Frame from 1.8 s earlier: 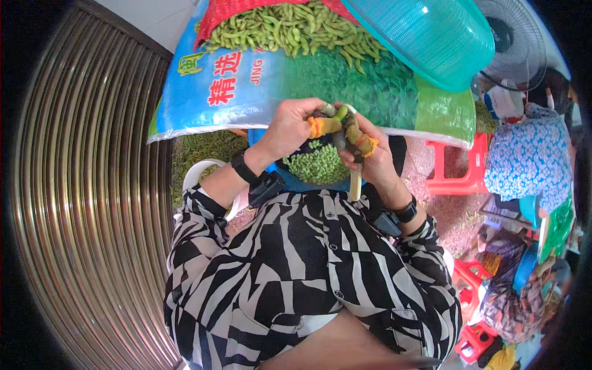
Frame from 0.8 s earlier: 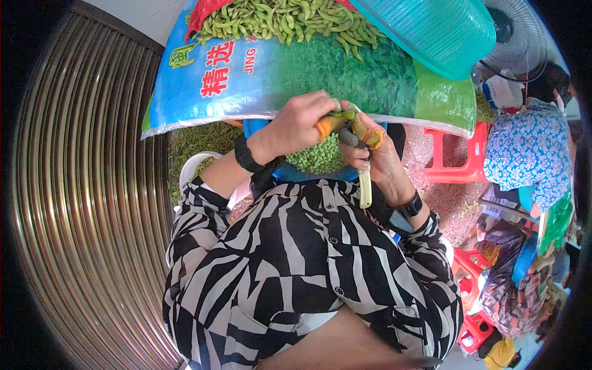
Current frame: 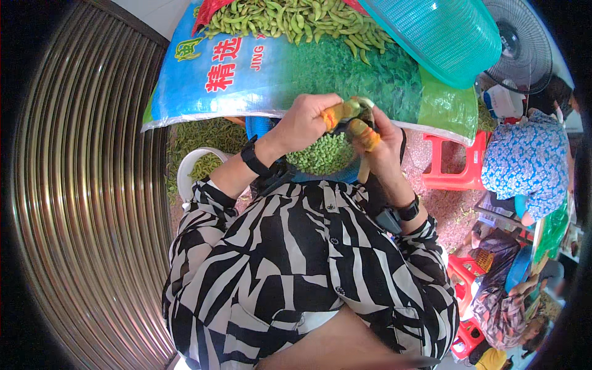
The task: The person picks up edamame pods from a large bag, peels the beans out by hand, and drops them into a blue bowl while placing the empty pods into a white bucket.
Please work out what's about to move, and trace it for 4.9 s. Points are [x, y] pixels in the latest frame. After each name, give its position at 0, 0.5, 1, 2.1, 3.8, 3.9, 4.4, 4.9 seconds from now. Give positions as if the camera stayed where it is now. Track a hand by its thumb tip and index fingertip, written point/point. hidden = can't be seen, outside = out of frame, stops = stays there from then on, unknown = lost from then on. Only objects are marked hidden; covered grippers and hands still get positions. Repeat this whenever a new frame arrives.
green edamame pod: [353, 107] [342, 130] hidden [186, 74] stops
green edamame pod: hidden hidden hidden [353, 106] [355, 112] [355, 113] [349, 127] [315, 113]
left hand: [333, 115]/[338, 114] [327, 145]/[331, 136] [226, 44]/[233, 33] [341, 111]/[342, 109] [333, 122]/[339, 123] [332, 124]/[340, 122] [333, 142]/[340, 130] [302, 131]/[305, 117]
right hand: [356, 123]/[354, 104] [356, 141]/[355, 123] [351, 147]/[349, 131] [365, 124]/[351, 98] [366, 122]/[349, 114] [363, 124]/[349, 115] [353, 135]/[359, 115] [359, 146]/[358, 132]

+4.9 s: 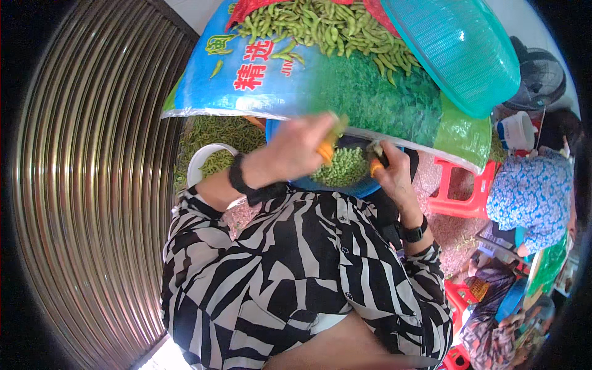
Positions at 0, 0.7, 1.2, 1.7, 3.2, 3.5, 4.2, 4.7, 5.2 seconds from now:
small knife with cream handle: hidden hidden [368, 182] [371, 187] [375, 194] [371, 194] hidden hidden [376, 184]
green edamame pod: [340, 125] [224, 70] [224, 70] [224, 70] [224, 70] [224, 70] [224, 70] hidden hidden
green edamame pod: hidden [279, 40] [358, 116] [365, 126] [369, 133] [368, 131] [359, 140] hidden hidden
left hand: [325, 141]/[330, 127] [276, 59]/[277, 49] [342, 120]/[349, 110] [351, 130]/[354, 120] [355, 138]/[363, 128] [361, 138]/[363, 129] [345, 152]/[355, 143] [253, 67]/[252, 60] [322, 85]/[323, 79]
right hand: [375, 162]/[376, 149] [366, 163]/[364, 143] [369, 138]/[358, 113] [373, 142]/[364, 118] [384, 135]/[364, 125] [382, 135]/[361, 125] [365, 152]/[370, 130] [364, 167]/[360, 151] [368, 153]/[364, 128]

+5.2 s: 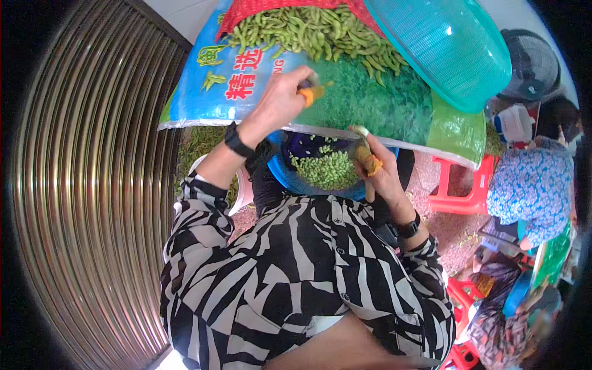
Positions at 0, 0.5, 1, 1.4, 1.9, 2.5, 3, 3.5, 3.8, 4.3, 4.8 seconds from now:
small knife with cream handle: [369, 186] [366, 191] [371, 193] [372, 198] [368, 198] hidden hidden hidden [371, 187] [362, 190] [365, 193]
green edamame pod: [323, 87] [357, 131] [360, 137] [358, 136] [359, 134] [362, 137] [348, 150] hidden hidden hidden hidden
green edamame pod: hidden hidden hidden hidden hidden hidden hidden hidden [300, 73] [352, 128] [355, 138]
left hand: [309, 91]/[310, 85] [342, 137]/[347, 133] [347, 137]/[352, 134] [352, 138]/[356, 131] [343, 141]/[350, 138] [342, 144]/[352, 146] [327, 154]/[335, 152] [263, 61]/[266, 51] [294, 80]/[293, 75] [341, 135]/[344, 128] [341, 133]/[347, 132]
right hand: [359, 155]/[354, 130] [370, 145]/[355, 121] [374, 146]/[357, 133] [380, 137]/[360, 127] [374, 139]/[352, 129] [355, 154]/[357, 134] [359, 157]/[358, 144] [352, 161]/[348, 147] [360, 151]/[352, 136] [364, 144]/[350, 119] [364, 148]/[352, 132]

